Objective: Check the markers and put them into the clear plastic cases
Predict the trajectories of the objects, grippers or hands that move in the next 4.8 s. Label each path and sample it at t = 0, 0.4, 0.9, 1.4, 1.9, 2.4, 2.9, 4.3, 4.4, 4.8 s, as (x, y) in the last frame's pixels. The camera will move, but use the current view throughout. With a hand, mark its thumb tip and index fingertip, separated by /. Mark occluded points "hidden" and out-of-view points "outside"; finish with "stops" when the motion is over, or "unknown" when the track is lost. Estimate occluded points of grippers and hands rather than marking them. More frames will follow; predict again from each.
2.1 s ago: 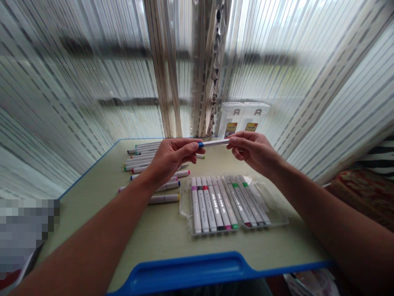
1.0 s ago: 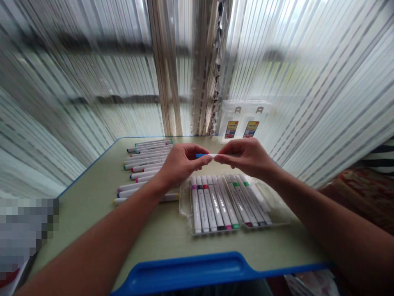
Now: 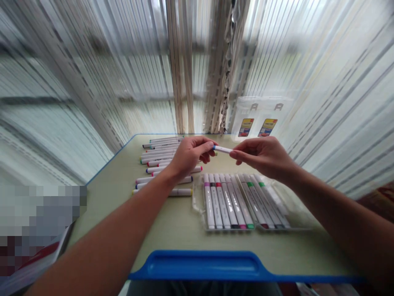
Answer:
white marker with blue ends: (228, 151) (224, 147) (222, 143) (225, 140) (231, 136) (233, 139) (232, 143) (228, 142) (227, 141) (228, 139)
left hand: (215, 144)/(219, 148) (209, 141)/(213, 144) (205, 138)/(207, 141) (211, 136)/(211, 140) (214, 140)/(217, 137) (219, 143)/(220, 138) (218, 148)/(219, 144) (214, 137)/(215, 142) (212, 135)/(212, 141) (211, 132)/(210, 138)
right hand: (228, 156)/(230, 159) (232, 151)/(232, 155) (235, 146)/(230, 144) (239, 140)/(235, 139) (245, 134)/(244, 134) (245, 134)/(243, 136) (243, 139)/(242, 141) (239, 141)/(236, 145) (242, 139)/(237, 141) (246, 134)/(239, 137)

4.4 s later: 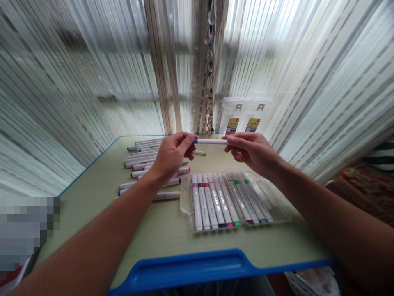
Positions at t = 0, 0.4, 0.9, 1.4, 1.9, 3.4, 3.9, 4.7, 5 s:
white marker with blue ends: (213, 141) (213, 139) (217, 138) (212, 145) (216, 154) (214, 138) (217, 137) (212, 143) (213, 147)
left hand: (198, 136)/(199, 142) (197, 133)/(197, 139) (198, 140)/(203, 138) (207, 148)/(200, 148) (216, 157)/(209, 157) (194, 136)/(199, 138) (198, 139)/(204, 135) (203, 144)/(199, 143) (210, 149)/(202, 149)
right hand: (226, 139)/(223, 141) (230, 134)/(224, 137) (233, 132)/(229, 135) (223, 143)/(224, 144) (213, 158)/(222, 156) (231, 134)/(224, 136) (233, 132)/(229, 136) (226, 139)/(223, 143) (220, 147)/(218, 146)

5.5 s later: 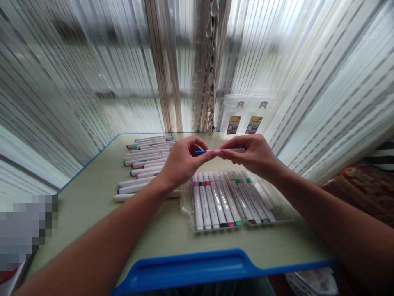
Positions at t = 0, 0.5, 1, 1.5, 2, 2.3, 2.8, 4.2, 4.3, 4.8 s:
white marker with blue ends: (217, 151) (216, 152) (215, 143) (213, 139) (217, 139) (212, 142) (215, 152) (217, 139) (217, 137) (221, 135)
left hand: (220, 155)/(208, 154) (216, 150)/(219, 153) (197, 136)/(200, 139) (193, 131)/(198, 136) (198, 136)/(201, 137) (205, 141)/(201, 143) (217, 155)/(217, 154) (197, 137)/(201, 139) (195, 136)/(202, 137) (208, 142)/(212, 134)
right hand: (216, 156)/(220, 154) (215, 156)/(224, 156) (222, 144)/(219, 143) (231, 134)/(222, 136) (232, 131)/(225, 137) (225, 139)/(222, 143) (216, 155)/(216, 155) (233, 134)/(226, 136) (234, 132)/(227, 134) (237, 132)/(231, 134)

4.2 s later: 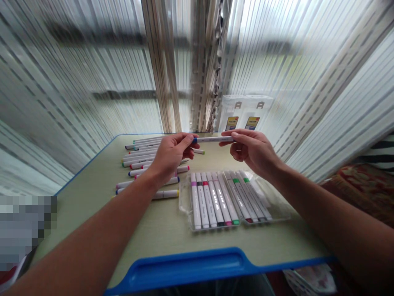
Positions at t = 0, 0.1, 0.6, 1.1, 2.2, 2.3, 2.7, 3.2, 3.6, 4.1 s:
white marker with blue ends: (215, 139) (215, 137) (219, 135) (217, 137) (213, 154) (213, 153) (210, 150) (206, 151) (204, 150) (203, 148)
left hand: (194, 137)/(199, 139) (193, 136)/(200, 138) (205, 142)/(209, 134) (201, 140)/(205, 139) (216, 153)/(218, 159) (215, 150)/(217, 157) (200, 141)/(204, 148) (190, 138)/(193, 144) (187, 140)/(190, 141) (187, 139)/(191, 141)
right hand: (230, 134)/(223, 136) (232, 132)/(225, 134) (234, 132)/(228, 134) (230, 133)/(229, 138) (211, 159)/(215, 160) (211, 157)/(216, 160) (214, 153)/(214, 156) (213, 158)/(207, 151) (212, 166)/(211, 151) (212, 163)/(210, 150)

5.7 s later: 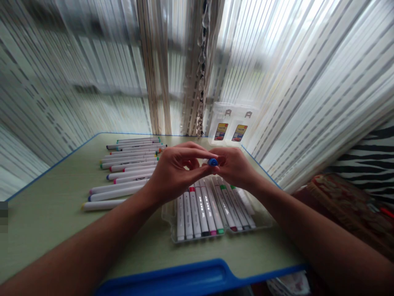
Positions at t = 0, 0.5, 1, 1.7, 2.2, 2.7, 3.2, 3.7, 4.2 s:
white marker with blue ends: (213, 162) (212, 161) (200, 152) (211, 145) (214, 157) (212, 165) (219, 149) (203, 151) (220, 177)
left hand: (219, 171)/(219, 160) (217, 170)/(218, 160) (206, 151)/(201, 145) (197, 157)/(193, 153) (205, 166)/(203, 165) (208, 170)/(200, 174) (204, 165)/(203, 163) (189, 145)/(189, 148) (206, 153)/(201, 148)
right hand: (200, 168)/(203, 164) (203, 167)/(203, 167) (203, 165)/(202, 163) (217, 144)/(221, 145) (208, 163)/(213, 160) (208, 171)/(211, 168) (221, 142)/(227, 144) (212, 152)/(216, 156) (203, 166)/(195, 154)

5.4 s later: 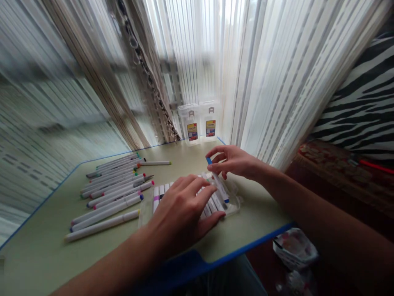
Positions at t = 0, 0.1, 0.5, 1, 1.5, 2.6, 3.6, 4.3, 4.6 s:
white marker with blue ends: (217, 179) (218, 183) (218, 187) (217, 189) (217, 190) (217, 194) stops
white marker with yellow-green end: (155, 164) (155, 164) (155, 164) (155, 164) (155, 164) (155, 164) (158, 155) (166, 155) (162, 151)
left hand: (223, 214)/(219, 193) (224, 217)/(219, 194) (225, 215)/(227, 201) (222, 216)/(229, 204) (223, 216)/(229, 206) (190, 178)/(193, 175) (139, 153)/(147, 162) (151, 155)/(154, 154) (150, 155)/(156, 152)
right hand: (205, 171)/(207, 160) (205, 172)/(207, 163) (206, 176)/(207, 169) (207, 178)/(206, 172) (208, 180)/(206, 173) (194, 167)/(197, 168) (177, 160)/(180, 160) (173, 157)/(176, 157) (174, 146)/(178, 148)

